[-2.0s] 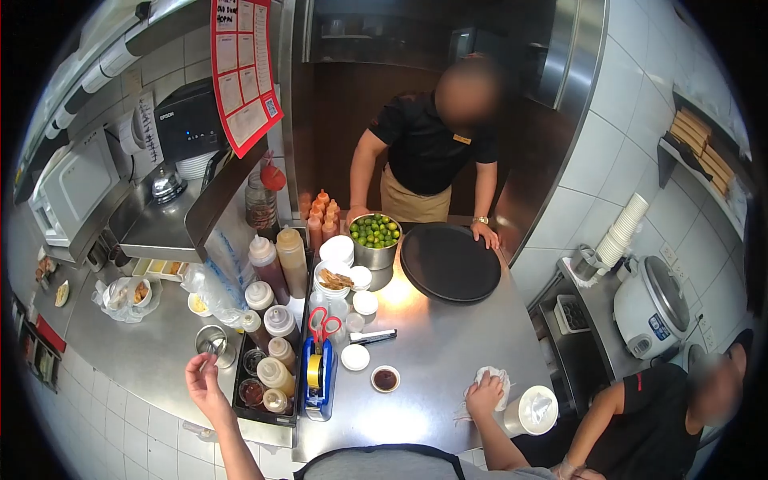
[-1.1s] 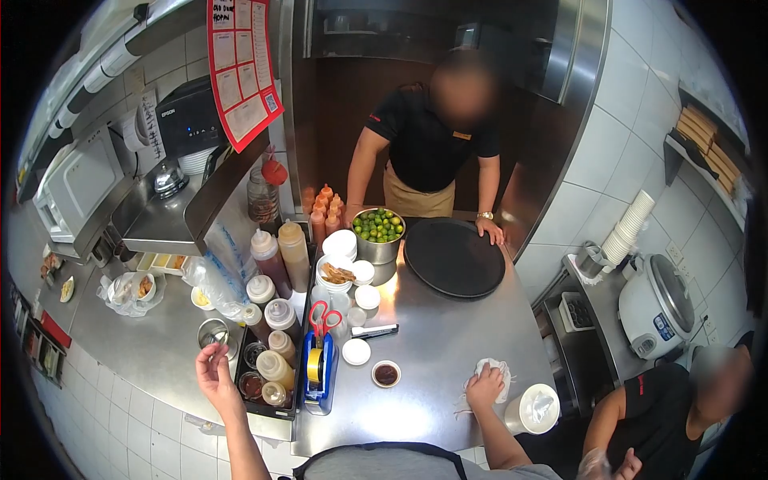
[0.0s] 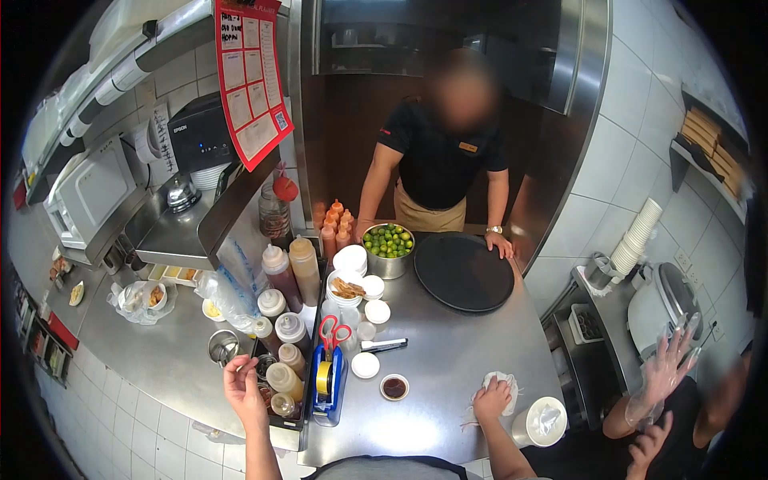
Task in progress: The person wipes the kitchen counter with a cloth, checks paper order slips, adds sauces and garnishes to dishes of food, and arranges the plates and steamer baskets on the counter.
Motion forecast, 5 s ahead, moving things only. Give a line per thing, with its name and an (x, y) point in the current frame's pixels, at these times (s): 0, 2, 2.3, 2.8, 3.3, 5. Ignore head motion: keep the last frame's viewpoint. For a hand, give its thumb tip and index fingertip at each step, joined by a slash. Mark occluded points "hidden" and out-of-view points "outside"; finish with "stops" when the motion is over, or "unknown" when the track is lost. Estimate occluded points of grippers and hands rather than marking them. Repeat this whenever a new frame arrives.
left hand: (251, 369)/(244, 360) outside unknown
right hand: (483, 391)/(496, 378) (145, 433)/(147, 429) unknown

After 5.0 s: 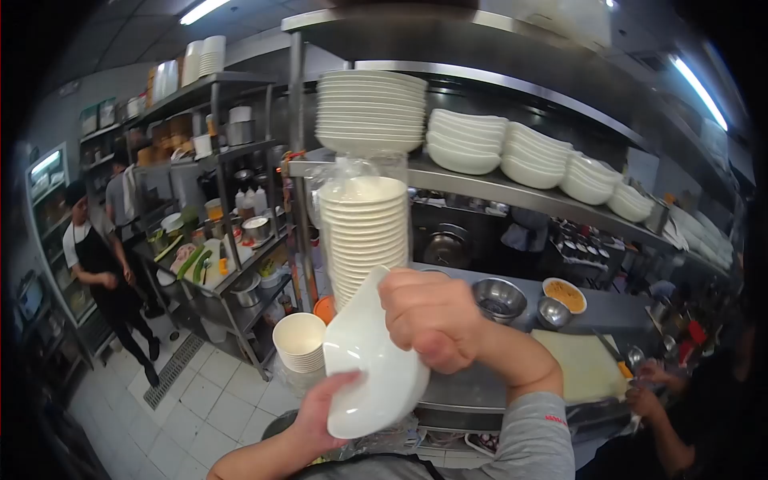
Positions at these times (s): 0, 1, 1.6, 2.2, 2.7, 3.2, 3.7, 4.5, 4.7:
white square bowl: (370, 370) hidden outside hidden hidden hidden hidden hidden hidden
white square bowl: hidden hidden (61, 390) (50, 355) hidden hidden hidden hidden hidden

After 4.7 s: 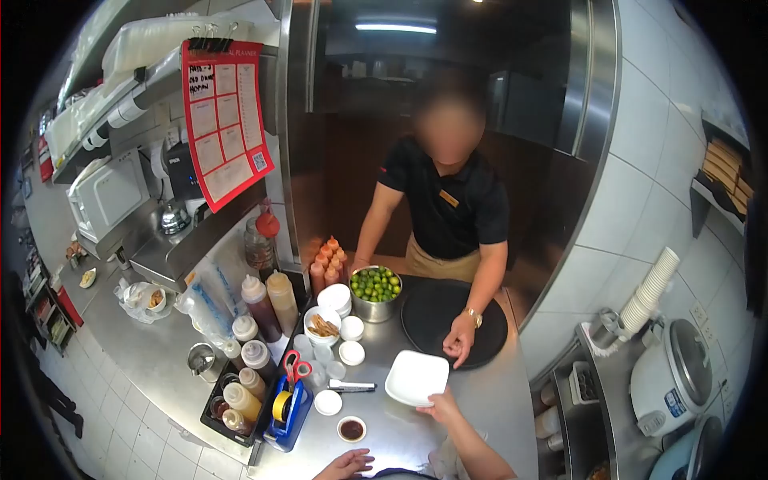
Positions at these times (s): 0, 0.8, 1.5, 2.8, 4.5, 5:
white square bowl: (419, 376) (436, 375) (475, 251) hidden hidden hidden
right hand: (429, 398)/(433, 382) (458, 388)/(456, 385) (481, 399)/(473, 401) (462, 430)/(466, 422) unknown

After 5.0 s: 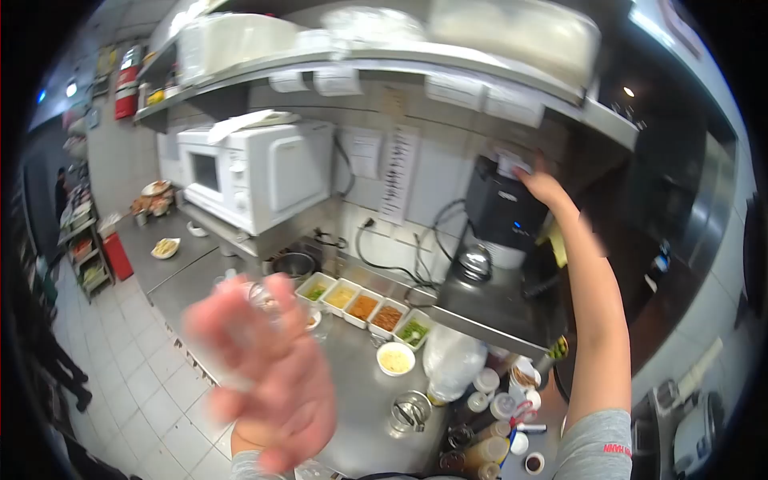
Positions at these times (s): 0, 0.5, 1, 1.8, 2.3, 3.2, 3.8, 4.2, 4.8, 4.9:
paper order slip: (512, 163) (401, 286) (417, 242) (356, 114) (353, 127) (309, 83) (314, 78) stops
curled paper order slips: hidden (369, 228) (286, 240) (270, 88) (317, 86) (165, 226) (197, 257) (211, 276) (216, 319) (215, 331)
paper order slip: (288, 80) (288, 80) (288, 80) (288, 80) (288, 80) (288, 80) (325, 80) (349, 75) stops
paper order slip: (337, 82) (337, 82) (337, 82) (363, 78) (375, 80) (375, 80) (375, 80) (377, 82) (396, 81) (396, 81)
left hand: (268, 470)/(193, 394) (308, 280)/(395, 254) (299, 237)/(319, 197) (284, 97)/(293, 78) (332, 94)/(341, 72) (162, 233)/(188, 200) (198, 259)/(221, 244) (207, 273)/(236, 260) (233, 331)/(245, 314) (245, 348)/(248, 327)
right hand: (516, 167)/(540, 148) (444, 272)/(403, 258) (446, 220)/(430, 212) (373, 99)/(373, 98) (385, 116)/(374, 115) (319, 90)/(321, 76) (352, 95)/(342, 73) (389, 97)/(381, 69) (237, 330)/(231, 317) (235, 350)/(228, 340)

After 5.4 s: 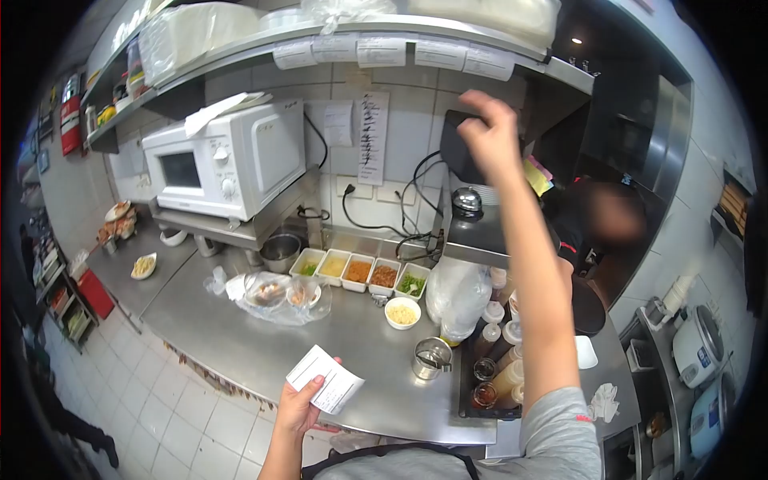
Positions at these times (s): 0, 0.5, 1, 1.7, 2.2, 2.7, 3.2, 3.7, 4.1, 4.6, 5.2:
curled paper order slips: (324, 379) (300, 425) (361, 418) (364, 420) (363, 420) (294, 381) (282, 355) (291, 348) (280, 347) (278, 349) (299, 332)
paper order slip: (490, 64) (317, 342) (331, 382) (332, 384) (334, 384) (337, 386) (336, 389) (351, 370) (379, 207) (491, 82) hidden
left hand: (321, 379)/(322, 357) (308, 434)/(307, 423) (349, 429)/(354, 420) (352, 431)/(352, 421) (352, 431)/(352, 422) (308, 395)/(311, 392) (298, 367)/(296, 361) (292, 362)/(303, 354) (284, 361)/(293, 350) (283, 362)/(293, 354) (302, 351)/(311, 343)
right hand: (461, 130)/(457, 108) (353, 322)/(339, 316) (346, 383)/(340, 383) (344, 385)/(341, 386) (349, 375)/(345, 372) (343, 380)/(346, 373) (337, 392)/(341, 380) (356, 370)/(356, 358) (393, 226)/(390, 209) (498, 90)/(496, 70) (318, 324)/(318, 287)

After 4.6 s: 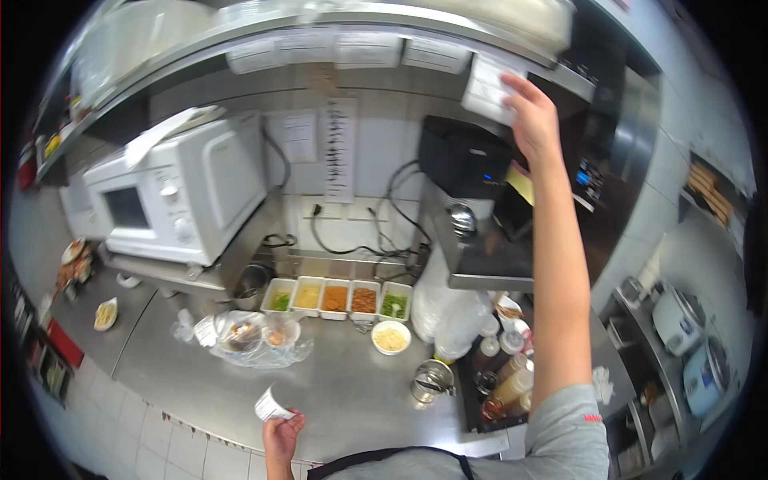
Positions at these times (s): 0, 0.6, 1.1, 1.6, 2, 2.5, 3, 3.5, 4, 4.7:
curled paper order slips: (272, 406) (300, 396) (372, 438) (379, 450) (392, 449) (376, 473) (383, 467) (373, 471) outside (348, 458)
paper order slip: (492, 88) hidden hidden hidden hidden hidden hidden hidden hidden (486, 69)
small dark sauce squeeze bottle: (485, 353) (485, 353) (485, 353) (485, 353) (485, 353) (485, 353) (485, 353) (485, 353) (485, 353) (513, 344)
left hand: (281, 419)/(290, 408) (305, 412)/(312, 400) outside outside (362, 470)/(362, 470) outside/(350, 471) (358, 475)/(373, 462) (358, 473)/(362, 462) (346, 474)/(345, 464) (346, 452)/(343, 440)
right hand: (504, 98)/(501, 75) (324, 390)/(314, 346) (385, 440)/(372, 430) (394, 455)/(380, 445) (408, 454)/(393, 447) (391, 468)/(381, 460) (401, 474)/(394, 461) (407, 479)/(397, 473) (503, 363)/(504, 354) (519, 344)/(541, 329)

